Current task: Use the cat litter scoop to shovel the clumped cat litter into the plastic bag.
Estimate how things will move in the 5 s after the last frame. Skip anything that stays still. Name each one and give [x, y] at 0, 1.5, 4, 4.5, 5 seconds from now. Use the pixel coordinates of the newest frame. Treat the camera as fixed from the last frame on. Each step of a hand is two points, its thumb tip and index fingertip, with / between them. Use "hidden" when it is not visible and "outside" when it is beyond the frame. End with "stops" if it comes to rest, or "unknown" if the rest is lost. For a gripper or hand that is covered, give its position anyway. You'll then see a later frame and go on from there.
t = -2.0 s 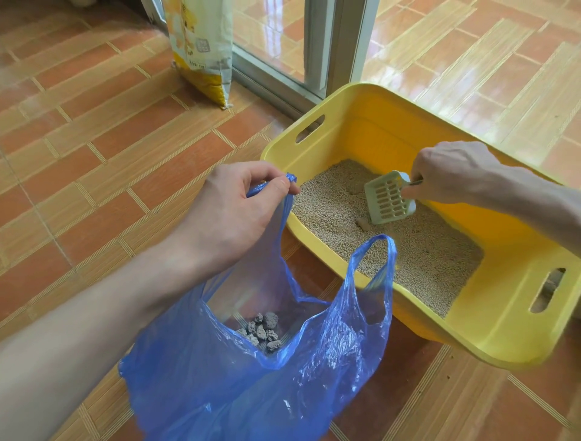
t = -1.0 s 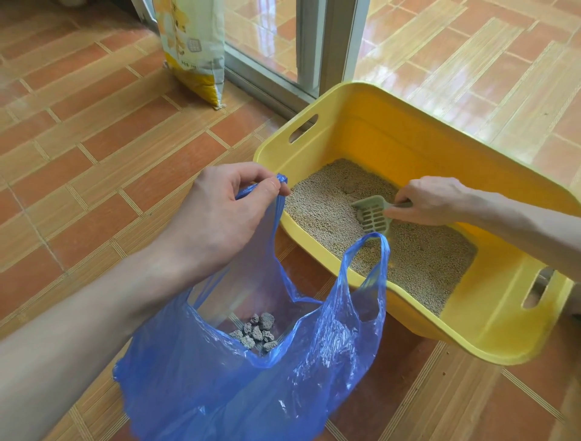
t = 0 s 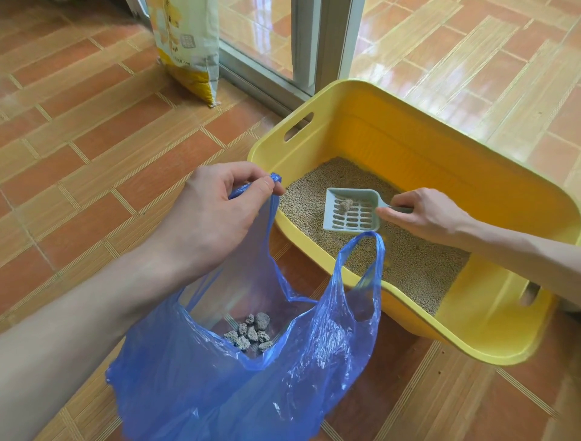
blue plastic bag: [251, 355] [239, 375] [250, 337] [249, 342] [247, 341]
pale green litter scoop: [355, 211] [261, 293] hidden [353, 188] [359, 206]
gray litter clump: [345, 206] [250, 286] hidden hidden hidden
left hand: [269, 175]/[283, 194] [261, 183]/[275, 199] [259, 186]/[275, 200] [261, 183]/[274, 203] [262, 181]/[278, 199]
right hand: [377, 210]/[398, 225] [279, 272]/[307, 263] unknown

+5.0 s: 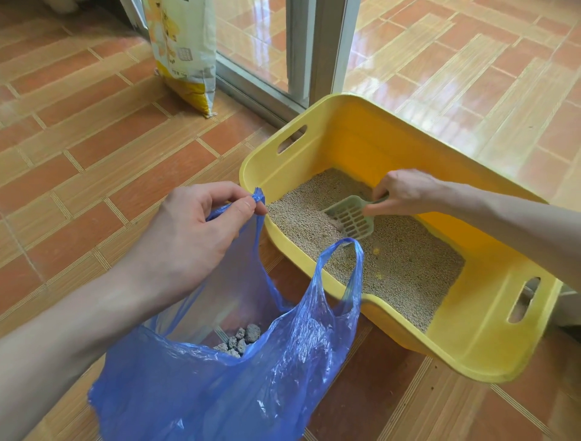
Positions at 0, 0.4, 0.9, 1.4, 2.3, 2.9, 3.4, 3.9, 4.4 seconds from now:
blue plastic bag: [231, 359] [233, 359] [234, 359] [233, 359] [223, 384] [218, 380] [220, 372] [226, 358] [230, 354]
pale green litter scoop: [351, 217] [347, 212] [344, 211] [340, 208] [246, 294] [249, 314] [260, 288] [394, 217] [432, 265]
gray litter clump: hidden [332, 212] [331, 219] [336, 221] [238, 313] hidden hidden hidden hidden
left hand: [251, 196]/[266, 213] [255, 197]/[269, 213] [258, 197]/[271, 215] [256, 195]/[271, 212] [244, 192]/[260, 210] [249, 198]/[264, 215] [248, 202]/[264, 218] [262, 194]/[273, 211] [274, 189]/[286, 208]
right hand: [360, 208]/[387, 214] [368, 206]/[385, 221] [365, 206]/[382, 221] [364, 203]/[381, 219] [261, 272]/[303, 259] [285, 295]/[292, 298] [281, 280]/[313, 278] [423, 219]/[439, 225] [469, 270]/[494, 274]

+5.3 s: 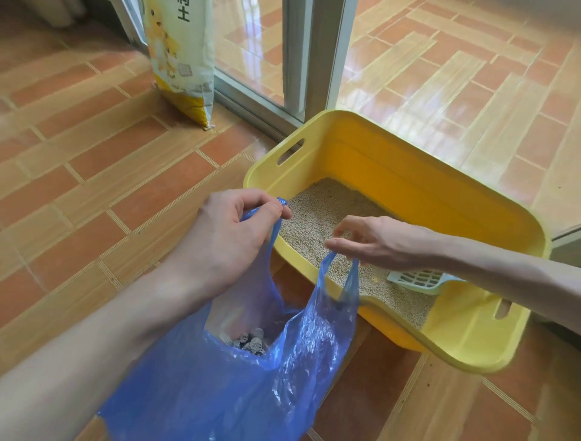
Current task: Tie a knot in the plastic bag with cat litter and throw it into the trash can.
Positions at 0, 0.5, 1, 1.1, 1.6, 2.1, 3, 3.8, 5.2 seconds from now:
blue plastic bag: [241, 359] [223, 375] [176, 427] [173, 428] [126, 360] [149, 319] [177, 325] [181, 308] [187, 312]
left hand: [282, 200]/[290, 217] [182, 190]/[165, 233] [10, 160]/outside outside outside [65, 116]/[30, 70] [163, 183]/[159, 186] [134, 148]/[204, 182] [120, 213]/[121, 213]
right hand: [328, 244]/[336, 245] [320, 237]/[326, 248] [227, 177]/[246, 226] [209, 158]/[250, 214] outside/[59, 10] outside/[66, 97] outside/[78, 151] [135, 114]/[195, 135] [123, 188]/[130, 209]

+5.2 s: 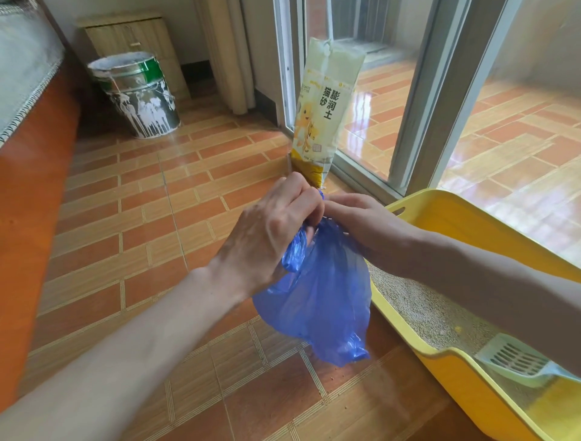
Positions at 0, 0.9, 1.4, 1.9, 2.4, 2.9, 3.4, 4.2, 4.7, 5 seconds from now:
blue plastic bag: [322, 291] [310, 271] [306, 274] [313, 295] [315, 303] [311, 299] [305, 277] [273, 277] [249, 173] outside
left hand: [307, 221]/[312, 220] [266, 210]/[269, 228] [230, 224]/[222, 236] [229, 277]/[232, 283] [228, 287]/[235, 293] [256, 220]/[253, 241] [301, 186]/[304, 189] [276, 186]/[285, 187] [214, 115]/[228, 117] outside
right hand: [309, 209]/[302, 223] [360, 189]/[364, 198] [374, 203]/[380, 210] [407, 236]/[416, 237] [414, 247]/[424, 248] [388, 195]/[372, 202] [328, 203]/[315, 186] [282, 197]/[281, 207] [247, 112]/[246, 124] outside

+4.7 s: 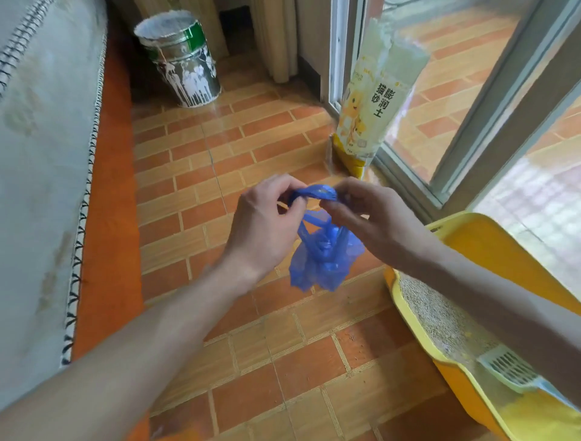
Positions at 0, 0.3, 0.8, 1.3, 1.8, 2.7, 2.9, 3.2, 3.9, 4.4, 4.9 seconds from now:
blue plastic bag: [324, 253] [317, 141] hidden hidden hidden outside outside outside outside outside outside
left hand: [297, 198]/[308, 200] [287, 88]/[294, 85] unknown
right hand: [327, 204]/[324, 211] [340, 81]/[344, 94] unknown

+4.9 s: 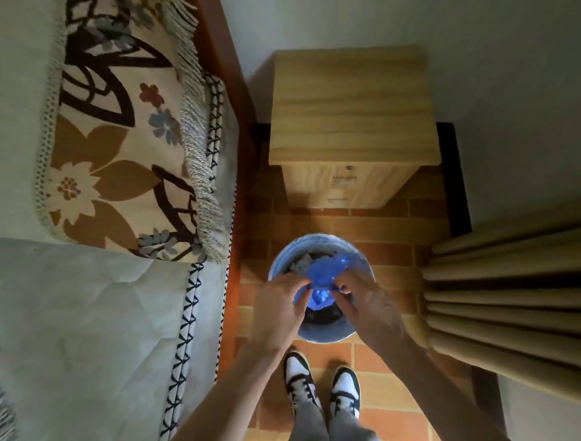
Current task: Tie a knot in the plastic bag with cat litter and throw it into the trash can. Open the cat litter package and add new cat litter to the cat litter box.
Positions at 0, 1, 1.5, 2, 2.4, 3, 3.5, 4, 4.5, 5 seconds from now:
blue plastic bag: [322, 282] [319, 302] [319, 302] [319, 302] [319, 302] [319, 302] [319, 302] hidden hidden hidden
left hand: [311, 289]/[313, 282] [296, 277]/[297, 273] [292, 298]/[278, 271] unknown
right hand: [335, 290]/[337, 288] [321, 287]/[323, 273] [349, 308]/[361, 265] unknown

